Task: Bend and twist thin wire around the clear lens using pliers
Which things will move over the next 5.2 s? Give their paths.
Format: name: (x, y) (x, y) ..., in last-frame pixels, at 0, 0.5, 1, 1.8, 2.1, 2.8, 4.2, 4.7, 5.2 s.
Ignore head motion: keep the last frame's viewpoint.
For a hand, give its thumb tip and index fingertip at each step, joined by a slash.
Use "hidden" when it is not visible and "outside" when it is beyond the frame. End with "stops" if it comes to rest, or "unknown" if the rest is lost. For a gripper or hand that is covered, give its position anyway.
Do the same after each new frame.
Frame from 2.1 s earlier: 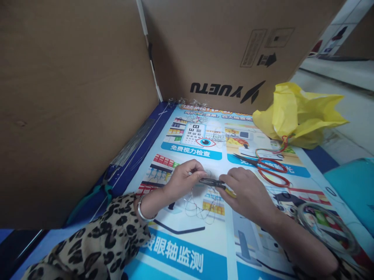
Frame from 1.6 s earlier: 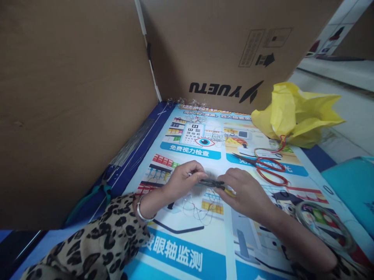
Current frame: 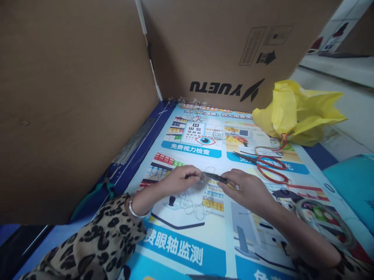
thin silver wire loop frame: (195, 198) (196, 201) (199, 200) (204, 201) (204, 201) (202, 200) (195, 200) stops
left hand: (201, 179)/(205, 180) (200, 183)/(205, 184) (202, 182)/(205, 184) (205, 182)/(208, 182) (203, 184)/(206, 183) (199, 183)/(201, 183) (201, 177)/(200, 179) (197, 171)/(194, 173) (201, 176)/(199, 178)

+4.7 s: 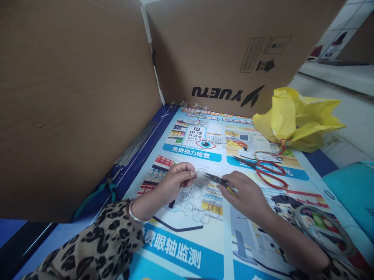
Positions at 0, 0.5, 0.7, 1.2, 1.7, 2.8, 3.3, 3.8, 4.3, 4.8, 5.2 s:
yellow-handled needle-nose pliers: (221, 181) (222, 183) (224, 181) (224, 183) (223, 184) (224, 184) (222, 185) (222, 185) (221, 186) (222, 185) (217, 188)
thin silver wire loop frame: (193, 201) (194, 203) (195, 203) (201, 204) (194, 207) (198, 199) (198, 200) stops
left hand: (196, 174)/(194, 176) (200, 179)/(198, 181) (200, 178)/(198, 183) (198, 197)/(194, 187) (195, 192)/(191, 192) (195, 182)/(198, 184) (192, 183)/(197, 185) (194, 184)/(198, 185) (194, 184)/(201, 186) (194, 182)/(198, 187) (194, 181)/(199, 184)

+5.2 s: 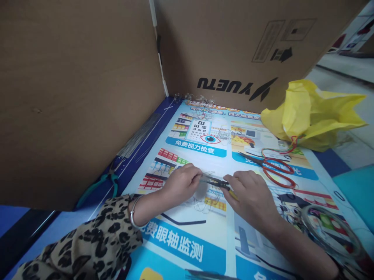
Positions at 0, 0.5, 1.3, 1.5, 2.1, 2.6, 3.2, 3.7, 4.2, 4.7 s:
thin silver wire loop frame: (204, 196) (204, 199) (198, 202) (198, 202) (196, 203) (197, 203) (203, 200) (199, 200) (201, 203) (198, 209)
left hand: (198, 176)/(203, 179) (200, 178)/(204, 183) (198, 181)/(203, 187) (197, 181)/(203, 187) (197, 182)/(203, 187) (199, 183)/(201, 191) (201, 180)/(202, 186) (199, 177)/(200, 183) (204, 182)/(205, 189) (205, 187)/(205, 195)
right hand: (225, 187)/(225, 180) (226, 187)/(227, 180) (226, 188)/(226, 185) (224, 188)/(225, 186) (226, 189)/(227, 191) (224, 189)/(227, 189) (221, 192)/(223, 194) (229, 187)/(228, 183) stops

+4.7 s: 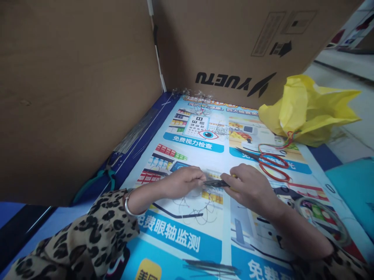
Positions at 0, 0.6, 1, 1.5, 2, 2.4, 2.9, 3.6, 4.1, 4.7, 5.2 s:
yellow-handled needle-nose pliers: (221, 184) (221, 182) (222, 180) (226, 175) stops
thin silver wire loop frame: (196, 202) (198, 200) (200, 198) (198, 184) stops
left hand: (202, 181)/(202, 189) (199, 178)/(202, 184) (200, 177)/(201, 182) (195, 167)/(196, 172) (194, 169)/(197, 173) (194, 170)/(197, 171) (194, 171)/(197, 169) (195, 174)/(199, 172) stops

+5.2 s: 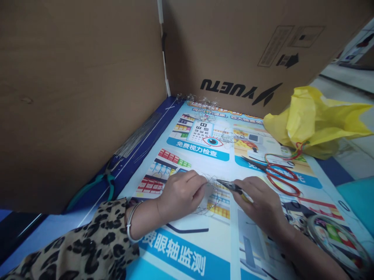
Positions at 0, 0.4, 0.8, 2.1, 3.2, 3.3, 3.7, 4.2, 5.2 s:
thin silver wire loop frame: (206, 196) (204, 200) (204, 201) (204, 205) (203, 202) (203, 202) stops
left hand: (200, 186)/(206, 185) (201, 182)/(206, 183) (203, 183)/(206, 185) (205, 188)/(207, 179) (212, 189)/(211, 185) (212, 189)/(210, 186) (214, 188)/(216, 184) (214, 187)/(214, 187) (207, 183)/(209, 186)

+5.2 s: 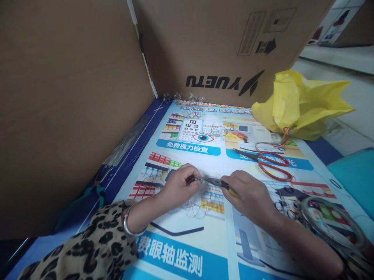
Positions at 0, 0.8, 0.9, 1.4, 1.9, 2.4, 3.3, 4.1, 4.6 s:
yellow-handled needle-nose pliers: (221, 184) (222, 183) (222, 183) (223, 183) (223, 182) (223, 182) (213, 156) (218, 162) (217, 164)
thin silver wire loop frame: (198, 199) (198, 197) (198, 196) (199, 196) (199, 197) (199, 197) (195, 167) (198, 175) (197, 177)
left hand: (197, 181)/(199, 183) (201, 181)/(205, 184) (201, 181)/(204, 185) (202, 180)/(205, 185) (200, 179)/(204, 182) (201, 179)/(204, 184) (195, 154)/(196, 158) (196, 160)/(199, 163) (197, 162)/(200, 166)
right hand: (224, 185)/(221, 183) (223, 186)/(220, 183) (223, 187)/(220, 182) (223, 186)/(220, 181) (223, 186)/(221, 181) (223, 186)/(220, 181) (211, 160)/(212, 160) (220, 164)/(219, 159) (221, 164)/(221, 163)

